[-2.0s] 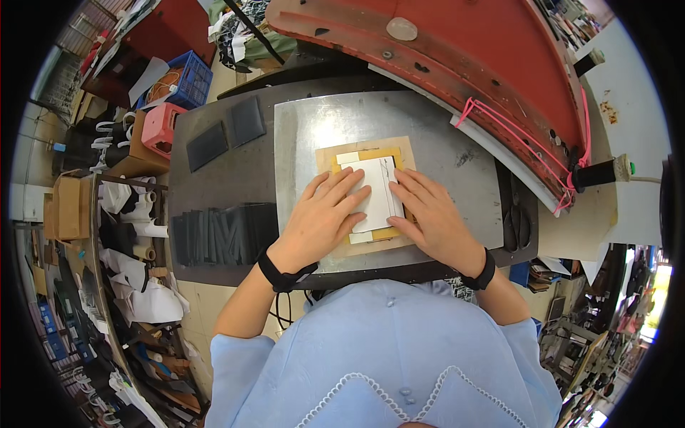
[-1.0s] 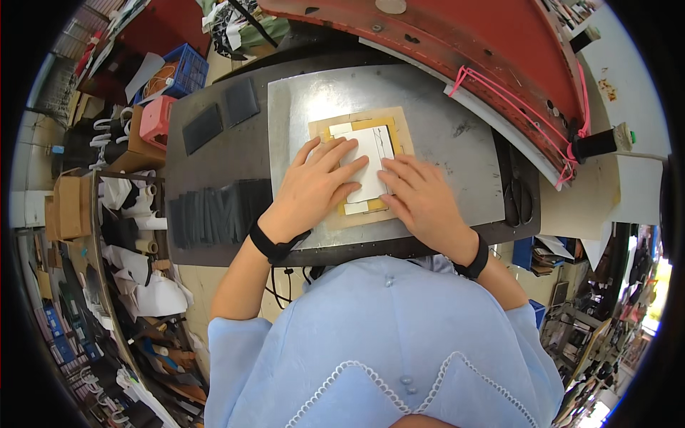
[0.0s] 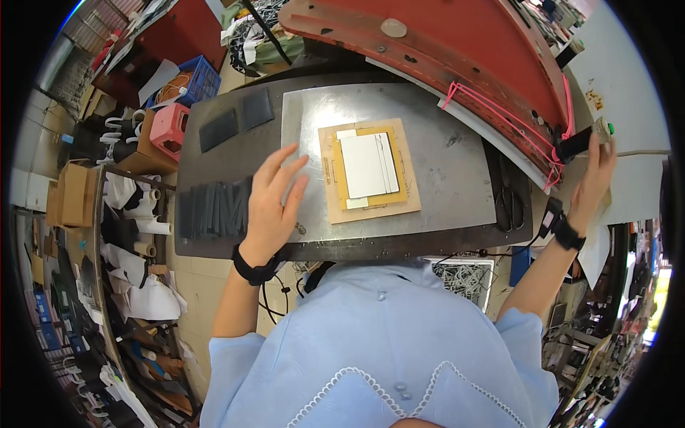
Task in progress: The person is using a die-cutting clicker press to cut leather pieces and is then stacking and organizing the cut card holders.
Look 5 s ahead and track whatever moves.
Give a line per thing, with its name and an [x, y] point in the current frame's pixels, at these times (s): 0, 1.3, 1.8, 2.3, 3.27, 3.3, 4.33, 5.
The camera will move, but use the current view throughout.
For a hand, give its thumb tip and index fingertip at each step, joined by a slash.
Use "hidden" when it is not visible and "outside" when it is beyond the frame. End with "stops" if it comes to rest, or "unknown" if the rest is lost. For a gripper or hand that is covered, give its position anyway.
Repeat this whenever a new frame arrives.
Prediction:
red press swing head: [471, 64] [415, 119] [387, 127] [382, 131] [453, 84] [456, 81] [463, 60] [463, 60]
black card holder with white backing: [369, 165] [369, 165] [369, 165] [369, 165] [369, 165] [368, 165] [402, 190] [375, 167]
thin leather trim strip: hidden hidden hidden hidden hidden hidden [384, 237] [400, 234]
left hand: [301, 181]/[303, 159] [386, 339]/[407, 215] [215, 261]/[268, 232] [204, 282]/[279, 240] [357, 194]/[357, 175] [345, 182]/[343, 165] [384, 196]/[390, 182] [361, 212]/[355, 166]
right hand: [595, 135]/[604, 136] [616, 146]/[597, 117] [596, 175]/[577, 167] [589, 180]/[567, 163] [596, 207]/[562, 161] [598, 200]/[568, 156] [422, 192]/[422, 166] [426, 231]/[418, 222]

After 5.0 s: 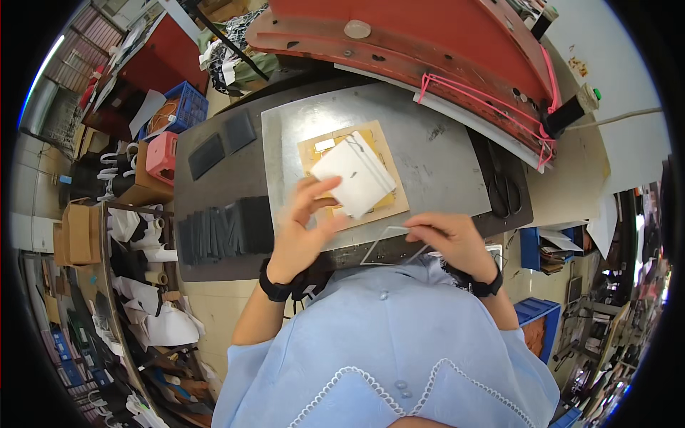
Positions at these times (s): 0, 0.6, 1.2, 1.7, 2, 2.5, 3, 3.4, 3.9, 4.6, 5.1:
black card holder with white backing: [354, 175] [329, 196] [260, 222] [259, 219] [256, 229] stops
black card holder with white backing: [207, 156] [207, 156] [207, 156] [207, 156] [207, 156] [218, 157] [215, 165] [343, 222] [367, 196] [368, 205] [357, 185]
black card holder with white backing: hidden hidden hidden hidden hidden hidden hidden [344, 230] [296, 188] [212, 167] [212, 167]
left hand: [347, 221]/[335, 178] [301, 217]/[307, 214] [241, 235]/[246, 232] [274, 236]/[272, 217] [241, 222]/[235, 203] [218, 167]/[206, 147] [199, 155]/[201, 155] [321, 208]/[327, 188] [284, 194]/[289, 198] [300, 183]/[345, 207] [341, 197]/[345, 186]
right hand: [417, 232]/[408, 223] [503, 240]/[503, 226] [411, 234]/[407, 222] [396, 235]/[392, 222] [391, 227]/[387, 216] [402, 221]/[399, 211] [398, 200]/[391, 186] [363, 203]/[366, 186] [386, 188]/[384, 173] [403, 198]/[396, 184] [384, 190]/[379, 190]

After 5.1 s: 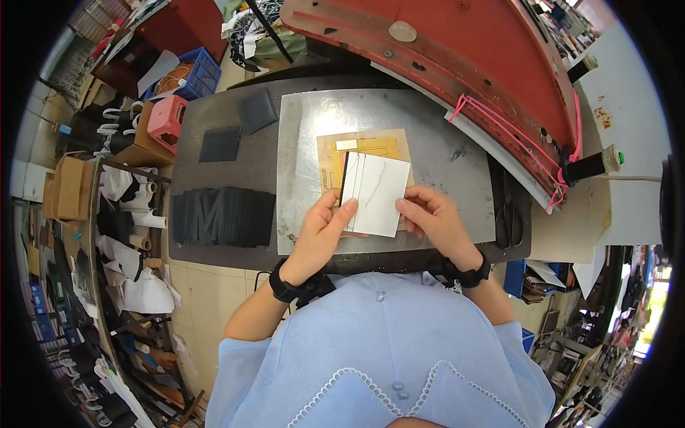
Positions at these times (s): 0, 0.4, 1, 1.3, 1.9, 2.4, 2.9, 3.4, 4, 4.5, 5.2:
black card holder with white backing: [374, 194] [371, 240] [377, 174] [371, 174] [370, 179] stops
left hand: [356, 204]/[359, 191] [359, 234]/[355, 225] [343, 205]/[344, 186] [341, 207]/[344, 191] [347, 205]/[350, 188] [343, 201]/[349, 184] [349, 206]/[350, 184] [350, 208]/[349, 184] [353, 202]/[352, 176] [351, 202]/[354, 170] [359, 207]/[368, 174]
right hand: [399, 204]/[393, 201] [398, 219]/[391, 196] [398, 176]/[393, 169] [393, 179]/[393, 161] [394, 182]/[397, 162] [395, 182]/[397, 161] [394, 183]/[394, 166] [394, 184]/[393, 170] [395, 182]/[388, 172] [381, 197]/[384, 169] [376, 209]/[377, 172]

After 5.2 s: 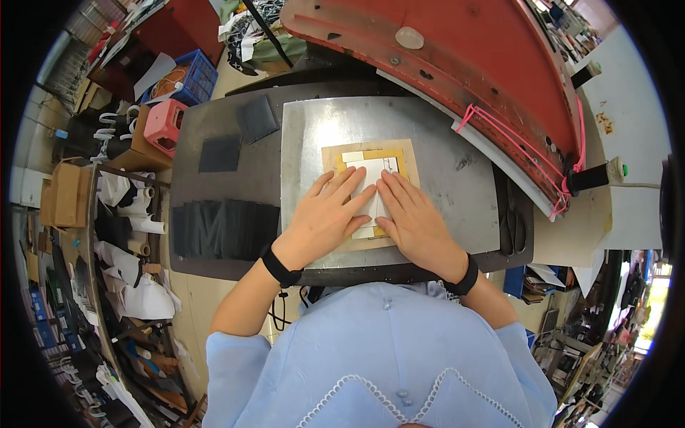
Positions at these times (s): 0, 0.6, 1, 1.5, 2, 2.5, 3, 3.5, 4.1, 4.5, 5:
red press swing head: [482, 73] [482, 73] [482, 73] [490, 80] [470, 113] [427, 150] [413, 152] [401, 114] [443, 76] [488, 85] [482, 76]
black card holder with white backing: [372, 193] [377, 191] [380, 198] [372, 204] [372, 204] [372, 204] [372, 204] [372, 204] [372, 204] [388, 190] [376, 190]
left hand: [365, 219]/[374, 186] [363, 217]/[372, 189] [365, 203]/[370, 174] [345, 280]/[351, 268] [441, 333]/[469, 306] [287, 401]/[382, 313] [267, 337]/[306, 298] [277, 349]/[349, 303] [497, 324]/[552, 261] [372, 199]/[351, 168] [357, 186]/[343, 173]
right hand: [381, 220]/[383, 183] [403, 239]/[395, 217] [575, 183]/[593, 173] [591, 156]/[600, 150] [568, 274]/[580, 239] [623, 212]/[613, 174] [600, 217]/[583, 208] [605, 199]/[593, 171] [636, 221]/[614, 164] [627, 208]/[618, 178] [434, 208]/[436, 177]

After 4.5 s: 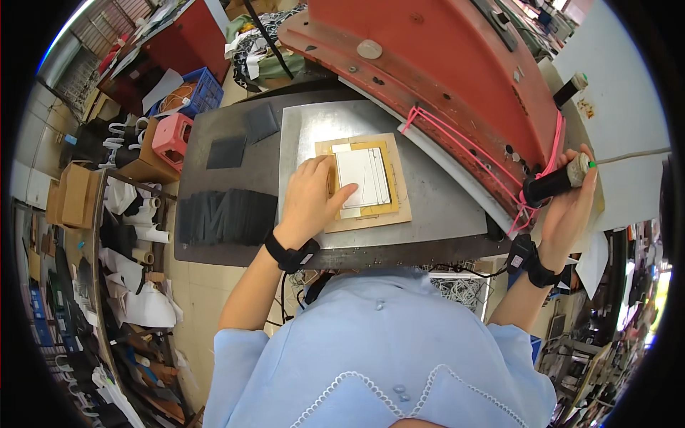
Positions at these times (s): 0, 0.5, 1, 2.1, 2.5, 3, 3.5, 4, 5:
black card holder with white backing: [363, 178] [356, 182] [366, 195] [362, 208] [280, 152] [255, 212] stops
black card holder with white backing: [227, 152] [227, 152] [227, 152] [227, 152] [227, 152] [227, 152] [227, 160] [266, 162] [354, 181]
thin leather trim strip: hidden hidden hidden [347, 236] [381, 254] hidden hidden hidden hidden
left hand: [351, 187]/[333, 162] [340, 180]/[328, 169] [352, 197]/[348, 167] [342, 213]/[356, 194] [270, 175]/[266, 153] [260, 223]/[250, 196] [228, 164]/[230, 138] [255, 175]/[263, 158] [335, 205]/[337, 185]
right hand: [592, 170]/[581, 146] [402, 190]/[404, 164] [390, 193]/[388, 177] [370, 247]/[362, 241] [406, 262]/[403, 258] [508, 286]/[515, 272] [424, 241]/[425, 221] [393, 221]/[383, 219] [374, 184]/[377, 166]

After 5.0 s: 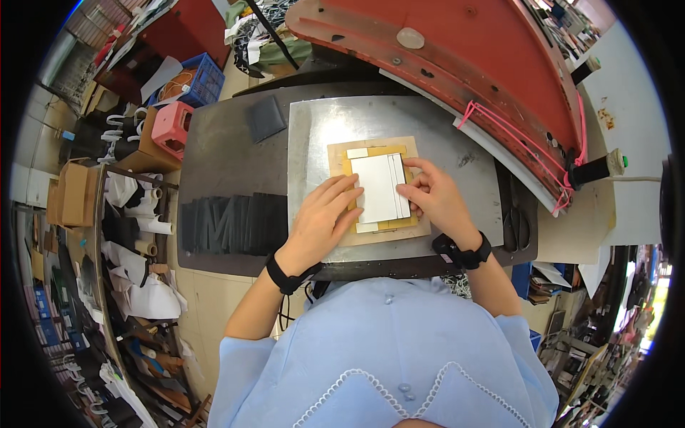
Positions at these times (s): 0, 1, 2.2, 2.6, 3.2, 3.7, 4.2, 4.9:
red press swing head: [482, 73] [482, 73] [482, 73] [482, 73] [482, 73] [491, 80] [458, 154] [407, 158]
left hand: [357, 212]/[359, 190] [360, 211]/[361, 180] [367, 208]/[371, 179] [369, 208]/[375, 177] [337, 187]/[329, 156] [382, 272]/[390, 258] [464, 337]/[496, 267] [221, 307]/[276, 268]
right hand: [400, 188]/[402, 167] [399, 187]/[402, 169] [389, 210]/[388, 185] [398, 224]/[396, 203] [597, 175]/[619, 180] [588, 161]/[597, 156] [618, 222]/[625, 200] [605, 213]/[592, 186]

